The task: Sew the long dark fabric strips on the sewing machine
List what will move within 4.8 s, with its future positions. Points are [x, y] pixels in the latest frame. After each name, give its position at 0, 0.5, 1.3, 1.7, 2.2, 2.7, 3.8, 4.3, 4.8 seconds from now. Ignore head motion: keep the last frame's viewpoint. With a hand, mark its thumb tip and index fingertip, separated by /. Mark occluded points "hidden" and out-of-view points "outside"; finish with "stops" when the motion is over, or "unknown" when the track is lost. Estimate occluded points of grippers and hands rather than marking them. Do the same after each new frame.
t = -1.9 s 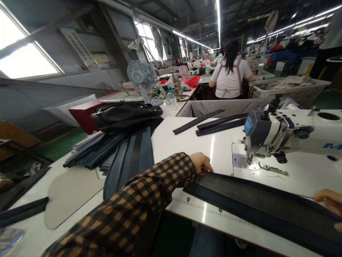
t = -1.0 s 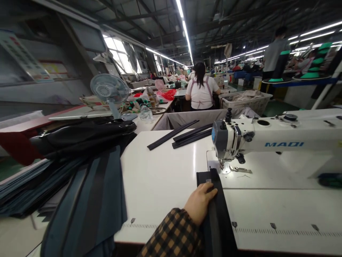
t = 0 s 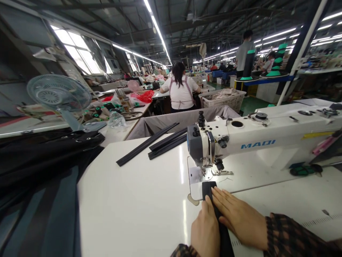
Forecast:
long dark fabric strip: [220, 225] [225, 231] [225, 228] [222, 216] [222, 212] [222, 214] [218, 226] outside [227, 237]
left hand: [206, 220]/[209, 198] [208, 211]/[207, 191] [209, 206]/[208, 188] [206, 195]/[206, 182] [206, 189]/[206, 179] [208, 192]/[211, 188] outside/[214, 242] outside [214, 211]/[210, 198]
right hand: [223, 218]/[210, 199] [225, 216]/[212, 197] [224, 211]/[212, 192] [221, 201]/[208, 187] [220, 196]/[208, 184] [219, 202]/[210, 187] outside/[228, 242] outside [253, 249]/[244, 243]

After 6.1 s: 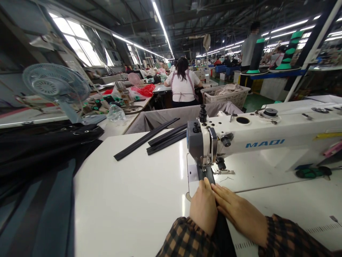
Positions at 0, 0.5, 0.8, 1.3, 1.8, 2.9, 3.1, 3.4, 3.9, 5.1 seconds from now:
long dark fabric strip: [221, 223] [219, 218] [208, 193] [218, 204] [211, 182] [205, 174] [207, 177] [208, 180] [208, 181] [203, 172]
left hand: [208, 197]/[207, 180] [207, 194]/[207, 179] [206, 224]/[209, 202] [209, 195]/[206, 183] [211, 198]/[209, 184] [209, 198]/[210, 180] [206, 208]/[216, 189] [207, 208]/[214, 205] [209, 211]/[214, 212] [199, 186]/[206, 183]
right hand: [220, 207]/[209, 193] [216, 201]/[206, 187] [217, 200]/[208, 188] [228, 210]/[218, 191] [223, 209]/[210, 194] [220, 201]/[208, 187] [220, 208]/[210, 194] [221, 207]/[217, 209] [220, 208]/[215, 209] [213, 183]/[208, 184]

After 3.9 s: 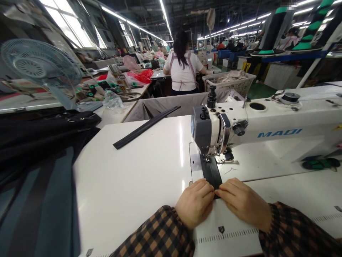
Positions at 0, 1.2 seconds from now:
long dark fabric strip: [211, 170] [205, 161]
left hand: [212, 199]/[217, 200] [201, 174]/[208, 171]
right hand: [223, 196]/[218, 197] [215, 172]/[210, 173]

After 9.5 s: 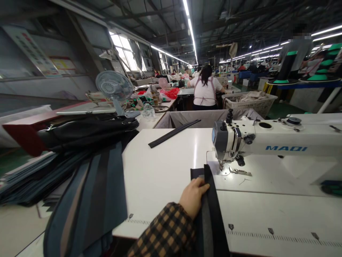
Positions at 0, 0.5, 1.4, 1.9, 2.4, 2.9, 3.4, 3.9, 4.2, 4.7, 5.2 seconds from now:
long dark fabric strip: [211, 218] [230, 211] [231, 212] [228, 212] [233, 213] [233, 204] [231, 198] [231, 198] [232, 201] [231, 199] [237, 242]
left hand: [204, 190]/[211, 186] [227, 201]/[233, 195] [224, 179]/[222, 181] [219, 191]/[214, 178] [225, 192]/[225, 180] [221, 187]/[221, 175] [223, 181]/[221, 170] [221, 176]/[222, 171] [222, 183]/[224, 175] [223, 177]/[224, 170] outside

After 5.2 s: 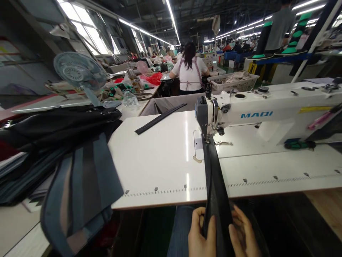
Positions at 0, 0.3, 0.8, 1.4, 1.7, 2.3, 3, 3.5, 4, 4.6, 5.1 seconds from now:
long dark fabric strip: [217, 196] [218, 191] [218, 182] [212, 163] [209, 155] [209, 149] [209, 147] [210, 150] [207, 145] stops
left hand: [212, 216]/[211, 213] [220, 237]/[218, 211] [209, 168]/[207, 160] [208, 172]/[210, 160] [207, 171]/[211, 161] [206, 160]/[208, 149] [206, 157]/[208, 148] [209, 161]/[208, 152] [209, 159]/[208, 152] [208, 158]/[209, 148] [205, 161]/[209, 150]
right hand: [232, 232]/[235, 211] [227, 238]/[229, 216] [238, 190]/[232, 191] [218, 173]/[209, 160] [218, 174]/[209, 161] [216, 168]/[209, 157] [214, 161]/[207, 151] [220, 175]/[213, 163] [216, 165]/[207, 154] [216, 168]/[209, 161] [214, 155]/[207, 150]

